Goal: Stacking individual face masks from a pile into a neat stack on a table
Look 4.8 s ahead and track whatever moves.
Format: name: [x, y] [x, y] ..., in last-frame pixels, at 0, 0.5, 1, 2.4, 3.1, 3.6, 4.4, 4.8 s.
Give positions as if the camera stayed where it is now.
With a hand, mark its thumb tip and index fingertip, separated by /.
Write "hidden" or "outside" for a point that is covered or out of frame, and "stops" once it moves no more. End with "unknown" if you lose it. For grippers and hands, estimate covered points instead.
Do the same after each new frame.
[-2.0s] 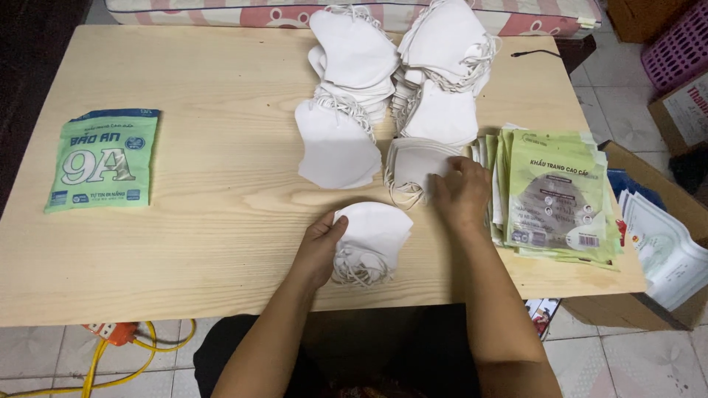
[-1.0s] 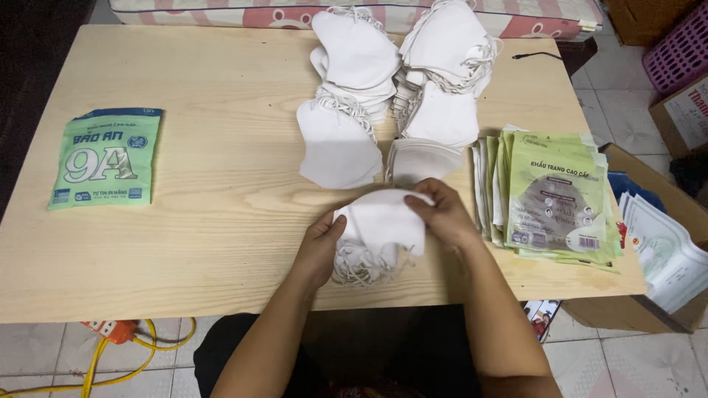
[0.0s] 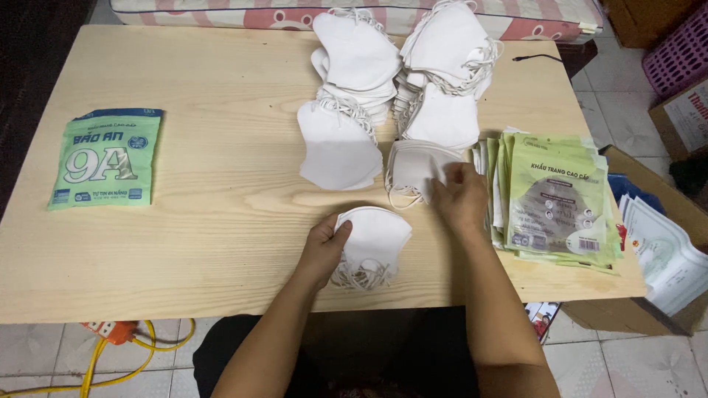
pile of white face masks: [418, 171] [418, 171] [418, 171] [418, 171] [418, 171] [430, 172] [391, 220] hidden
white face mask: [420, 172] [403, 198] [370, 233] hidden hidden hidden hidden hidden
white face mask: hidden hidden [421, 168] [406, 201] [378, 241] hidden hidden hidden
left hand: [350, 221]/[358, 213] [345, 220]/[354, 213] [348, 216]/[355, 210] [348, 222]/[361, 215] [356, 216]/[362, 216] [358, 218]/[365, 216] [337, 213]/[351, 217] [344, 217]/[354, 218]
right hand: [434, 184]/[449, 174] [429, 184]/[429, 179] [388, 215]/[391, 214] [429, 184]/[432, 170] [432, 175]/[453, 143] [448, 168]/[451, 161] [407, 201]/[410, 193] [403, 207]/[404, 198]

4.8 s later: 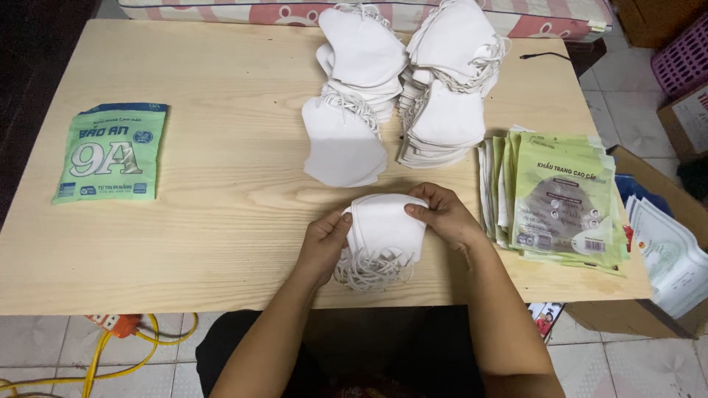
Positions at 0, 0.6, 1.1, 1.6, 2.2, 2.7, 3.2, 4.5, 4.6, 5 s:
stack of white face masks: [381, 238] [384, 235] [380, 237] [380, 237] [377, 235] [376, 236] [381, 236] [348, 224] [358, 231] [367, 240]
left hand: [346, 216]/[356, 217] [344, 214]/[353, 215] [349, 211]/[361, 212] [343, 213]/[355, 216] [327, 212]/[339, 217] [334, 206]/[350, 207] [347, 221]/[355, 211] [319, 199]/[329, 198] [339, 214]/[348, 212] [353, 220]/[363, 216]
right hand: [405, 206]/[407, 198] [414, 198]/[419, 190] [404, 206]/[402, 200] [401, 207]/[402, 200] [425, 197]/[427, 188] [402, 202]/[402, 195] [422, 199]/[423, 191] [429, 200]/[438, 172] [435, 189]/[447, 162] [432, 188]/[440, 156]

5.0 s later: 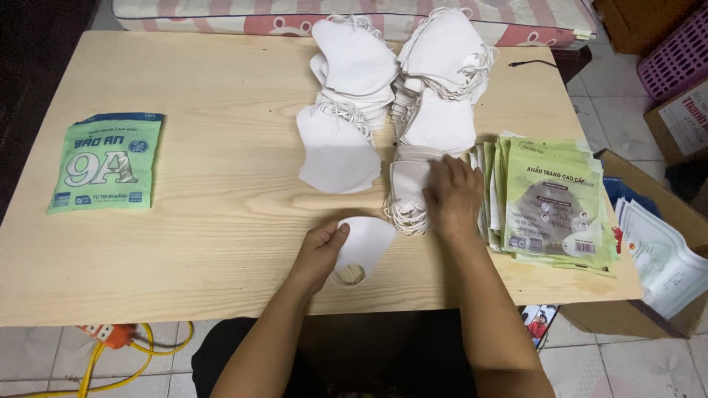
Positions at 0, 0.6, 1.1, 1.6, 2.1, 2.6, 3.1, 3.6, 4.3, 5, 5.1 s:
stack of white face masks: [362, 245] [350, 234] [367, 243] [362, 240] [366, 247] [366, 245] [364, 244] [370, 239] [365, 244] [362, 244] [360, 241]
pile of white face masks: [414, 190] [422, 177] stops
white face mask: hidden [407, 213] [372, 239] [372, 232] [369, 244] hidden hidden hidden hidden hidden hidden
white face mask: hidden hidden hidden hidden [419, 188] [419, 188] [413, 194] [378, 233] [368, 241] hidden hidden
white face mask: hidden hidden hidden hidden hidden hidden hidden hidden [429, 187] [415, 190] [420, 188]
left hand: [348, 226]/[358, 222] [332, 218]/[343, 214] [341, 220]/[355, 221] [341, 220]/[353, 216] [343, 221]/[358, 218] [347, 224]/[359, 220] [346, 223]/[355, 218] [342, 220]/[353, 216] [347, 221]/[357, 218] [343, 221]/[353, 217] [341, 219]/[349, 215]
right hand: [425, 194]/[432, 162] [429, 201]/[433, 190] [386, 222]/[385, 210] [390, 213]/[391, 203] [378, 224]/[381, 216] [414, 190]/[424, 174] [428, 184]/[432, 180] [395, 214]/[396, 208] [376, 226]/[379, 216] [434, 178]/[437, 175] [442, 182]/[445, 176]

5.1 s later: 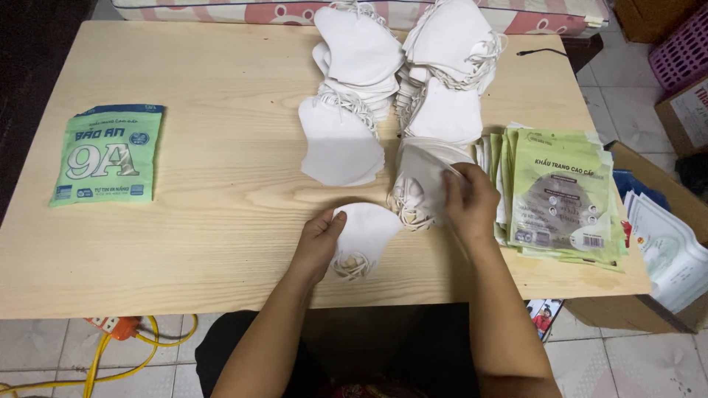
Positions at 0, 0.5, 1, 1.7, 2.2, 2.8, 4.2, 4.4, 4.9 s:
white face mask: [425, 181] [375, 228] [371, 232] hidden hidden hidden hidden hidden hidden
white face mask: hidden [430, 180] [430, 180] [427, 186] [377, 232] [381, 232] hidden hidden hidden
white face mask: hidden hidden hidden hidden hidden [426, 183] [442, 187] [399, 219] [385, 225]
left hand: [344, 213]/[353, 208] [341, 212]/[352, 208] [345, 216]/[356, 212] [345, 215]/[354, 209] [350, 214]/[360, 210] [356, 215]/[363, 205] [353, 210]/[359, 198] [351, 205]/[354, 193] [355, 206]/[363, 197]
right hand: [448, 175]/[451, 169] [390, 211]/[391, 207] [429, 185]/[434, 171] [447, 182]/[456, 173] [392, 218]/[394, 213] [438, 190]/[456, 169] [482, 174]/[485, 168] [423, 201]/[421, 192] [404, 204]/[403, 198]

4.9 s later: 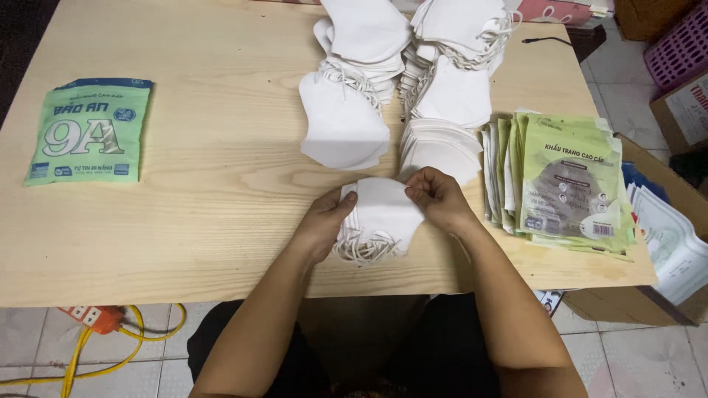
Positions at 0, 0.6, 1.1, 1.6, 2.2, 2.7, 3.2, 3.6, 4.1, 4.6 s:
white face mask: hidden hidden hidden [444, 166] [444, 166] [435, 170] [445, 179] [450, 171] [392, 214] [389, 218]
white face mask: hidden hidden hidden hidden hidden hidden hidden hidden [447, 162] [432, 171]
left hand: [357, 191]/[365, 183] [359, 189]/[366, 183] [371, 200]/[373, 190] [372, 201]/[368, 184] [369, 201]/[368, 182] [372, 209]/[373, 190] [359, 200]/[356, 185] [356, 200]/[355, 185] [364, 195]/[365, 182] [369, 203]/[369, 185]
right hand: [408, 192]/[406, 185] [409, 195]/[407, 191] [408, 194]/[406, 189] [388, 195]/[384, 178] [442, 175]/[460, 150] [438, 174]/[450, 168] [459, 170]/[468, 161] [476, 163]/[481, 158] [396, 199]/[400, 193] [437, 180]/[453, 159]

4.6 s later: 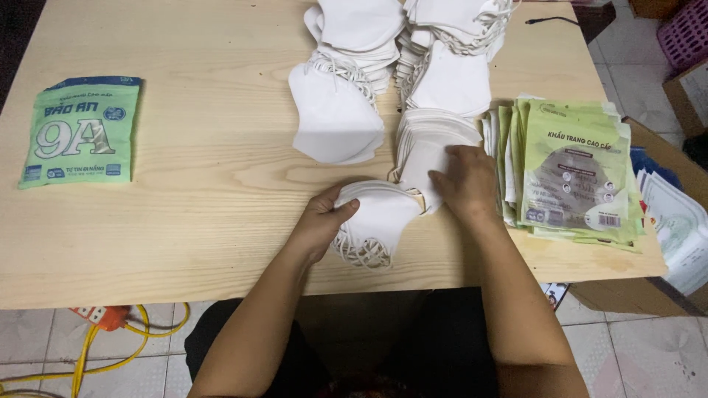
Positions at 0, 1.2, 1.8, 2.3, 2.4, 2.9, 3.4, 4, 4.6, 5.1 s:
stack of white face masks: [374, 220] [374, 220] [375, 210] [374, 200] [373, 204] [376, 218] [368, 231] [358, 227] stops
white face mask: [427, 164] [378, 217] hidden hidden hidden hidden hidden hidden hidden hidden
left hand: [361, 199]/[361, 180] [363, 198]/[362, 180] [334, 176]/[357, 181] [324, 179]/[345, 168] [329, 184]/[342, 168] [354, 195]/[359, 184] [365, 215]/[364, 190] [328, 186]/[349, 190] [335, 178]/[366, 190] [328, 176]/[370, 192]
right hand: [433, 172]/[450, 150] [387, 193]/[387, 182] [387, 223]/[386, 213] [371, 227]/[378, 204] [372, 225]/[379, 203] [394, 205]/[380, 198] [375, 220]/[368, 193] [350, 239]/[347, 218] [371, 224]/[360, 203] [378, 219]/[367, 204]

